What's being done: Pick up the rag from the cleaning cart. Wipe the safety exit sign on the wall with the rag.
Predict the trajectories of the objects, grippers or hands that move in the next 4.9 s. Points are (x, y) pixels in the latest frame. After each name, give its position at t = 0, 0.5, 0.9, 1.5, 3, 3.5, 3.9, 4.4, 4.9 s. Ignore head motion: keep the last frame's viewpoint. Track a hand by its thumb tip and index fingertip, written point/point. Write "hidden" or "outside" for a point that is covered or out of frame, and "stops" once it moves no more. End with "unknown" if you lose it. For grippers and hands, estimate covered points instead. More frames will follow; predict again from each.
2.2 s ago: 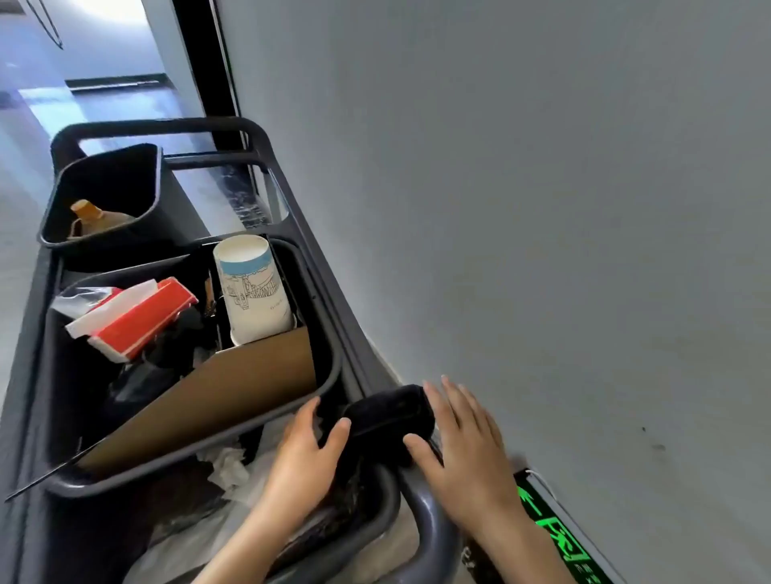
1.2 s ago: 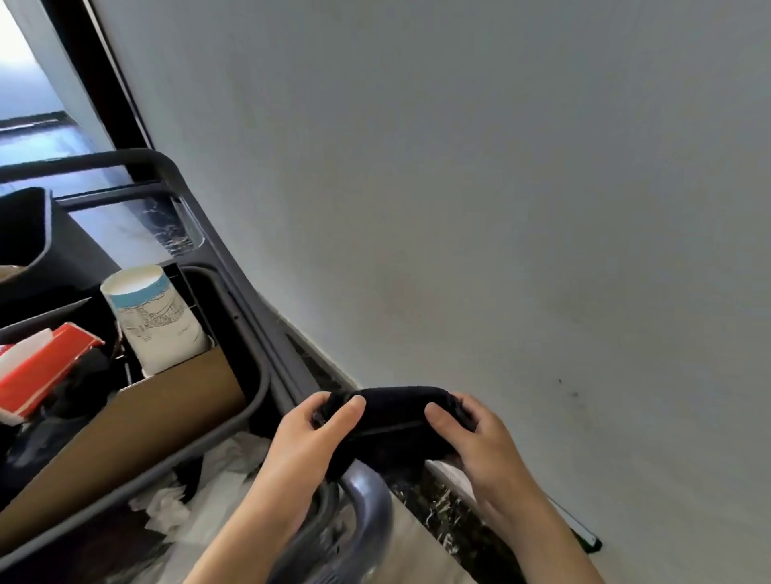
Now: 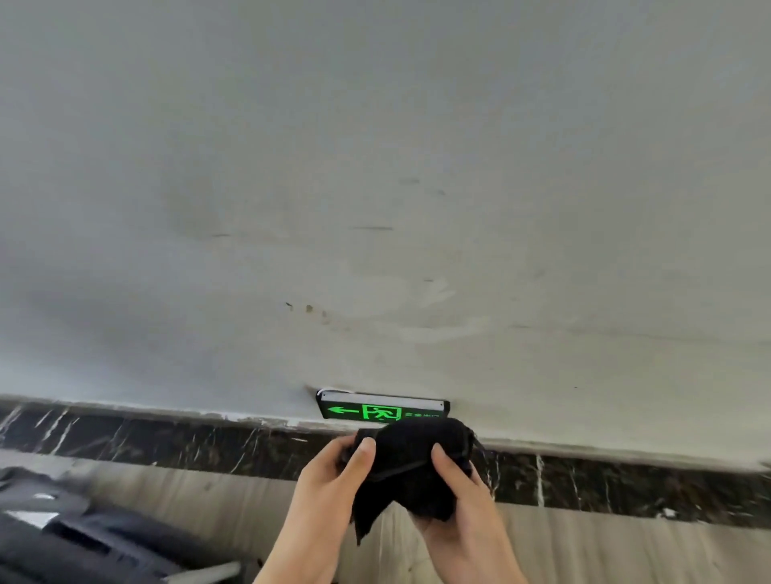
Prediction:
black cleaning rag: (407, 467) (385, 436) (383, 432) (369, 406) (401, 411) (417, 420) (455, 457) (446, 413) (443, 440)
left hand: (371, 444)/(383, 446) (364, 425)/(371, 424) (341, 399)/(346, 389) (356, 346)/(367, 328) stops
right hand: (421, 460)/(417, 437) (387, 434)/(391, 421) (389, 428)/(387, 414) (362, 413)/(361, 399) (413, 434)/(403, 405) (429, 442)/(418, 416) (449, 458)/(456, 446) (445, 425)/(449, 401) (447, 453)/(445, 430)

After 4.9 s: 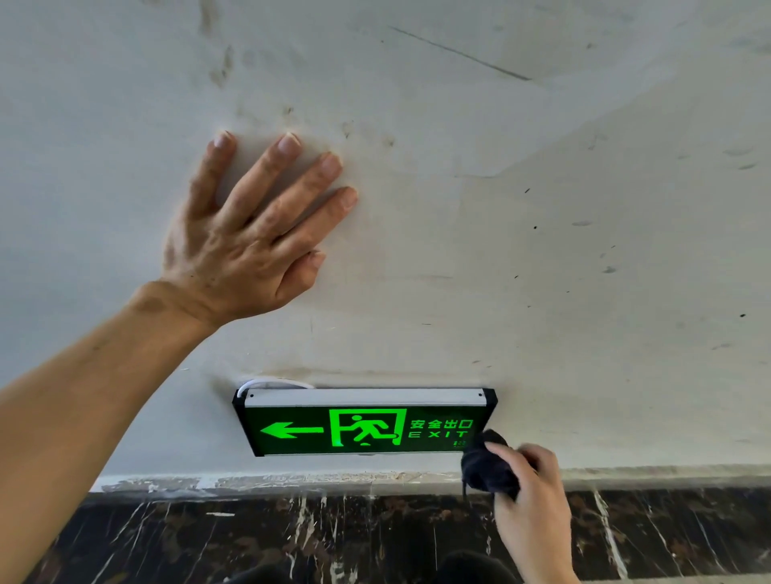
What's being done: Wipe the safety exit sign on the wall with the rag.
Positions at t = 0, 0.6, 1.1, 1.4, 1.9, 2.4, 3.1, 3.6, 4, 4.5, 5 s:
black cleaning rag: (488, 466) (504, 428) (478, 466) (480, 491) (420, 477) (317, 488) (376, 521) (483, 442) (439, 434) (309, 433) (245, 438)
right hand: (500, 493)/(492, 446) (492, 430)/(500, 401) (481, 461)/(481, 434) (481, 486)/(492, 469) (423, 465)/(426, 458) (315, 478)/(315, 467) (367, 515)/(386, 492) (473, 428)/(500, 424) (423, 426)/(441, 418) (295, 437)/(307, 417) (236, 447)/(242, 430)

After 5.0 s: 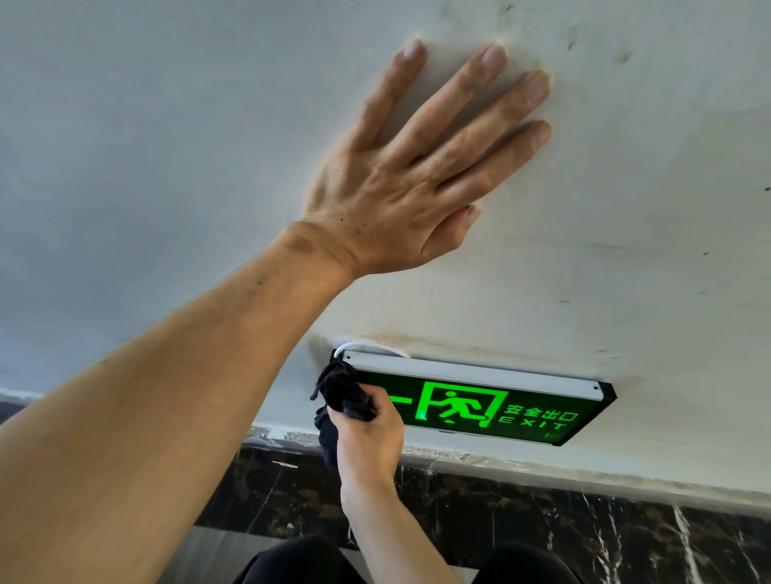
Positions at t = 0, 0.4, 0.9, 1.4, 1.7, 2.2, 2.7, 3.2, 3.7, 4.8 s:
black cleaning rag: (341, 400) (521, 480) (559, 445) (436, 425) (361, 417) (371, 451) (572, 470) (480, 451) (356, 433) (498, 498)
left hand: (461, 177)/(524, 95) (457, 178)/(517, 94) (461, 181)/(519, 96) (459, 178)/(518, 95) (461, 178)/(517, 94) (460, 176)/(519, 94) (460, 179)/(517, 94) (461, 181)/(517, 99) (460, 181)/(515, 103) (495, 318)/(513, 242)
right hand: (330, 407)/(341, 391) (517, 466)/(544, 455) (541, 436)/(571, 425) (417, 428)/(437, 406) (349, 420)/(362, 404) (380, 458)/(389, 435) (563, 465)/(588, 451) (466, 445)/(484, 425) (342, 432)/(351, 412) (506, 488)/(505, 452)

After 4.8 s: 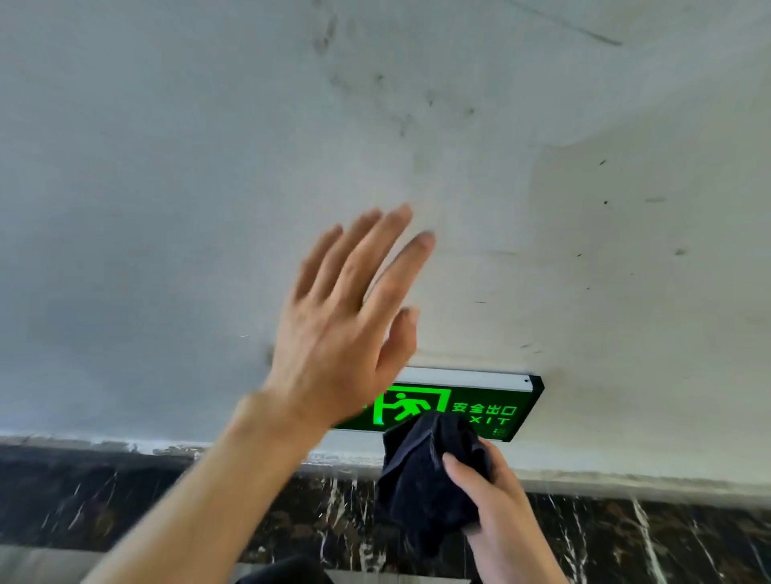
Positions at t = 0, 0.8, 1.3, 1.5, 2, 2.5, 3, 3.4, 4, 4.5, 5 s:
black cleaning rag: (431, 479) (381, 476) (265, 448) (244, 424) (263, 355) (281, 386) (294, 427) (353, 493) (401, 492) (395, 507) (418, 459)
left hand: (405, 313)/(412, 249) (369, 467)/(368, 450) (261, 444)/(259, 432) (244, 430)/(234, 414) (269, 393)/(257, 357) (277, 408)/(273, 375) (283, 446)/(283, 415) (338, 498)/(355, 480) (393, 475)/(417, 435) (386, 454)/(403, 435) (387, 452)/(401, 434)
right hand: (437, 469)/(439, 439) (412, 424)/(413, 402) (395, 256)/(417, 183) (393, 249)/(411, 183) (391, 249)/(409, 181) (391, 249)/(405, 181) (392, 250)/(406, 182) (392, 250)/(404, 182) (400, 281)/(415, 214) (421, 526)/(400, 420) (452, 450)/(448, 398)

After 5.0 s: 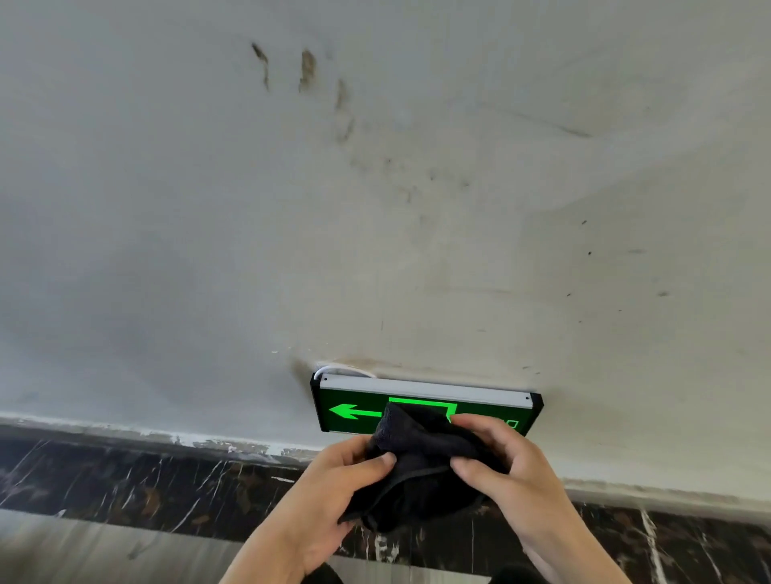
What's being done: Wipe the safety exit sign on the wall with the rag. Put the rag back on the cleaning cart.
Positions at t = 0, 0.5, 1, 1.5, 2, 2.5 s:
black cleaning rag: (422, 470) (443, 282) hidden hidden hidden hidden
left hand: (395, 463)/(408, 447) (370, 173)/(398, 210) unknown
right hand: (451, 463)/(448, 420) (571, 317)/(496, 322) unknown

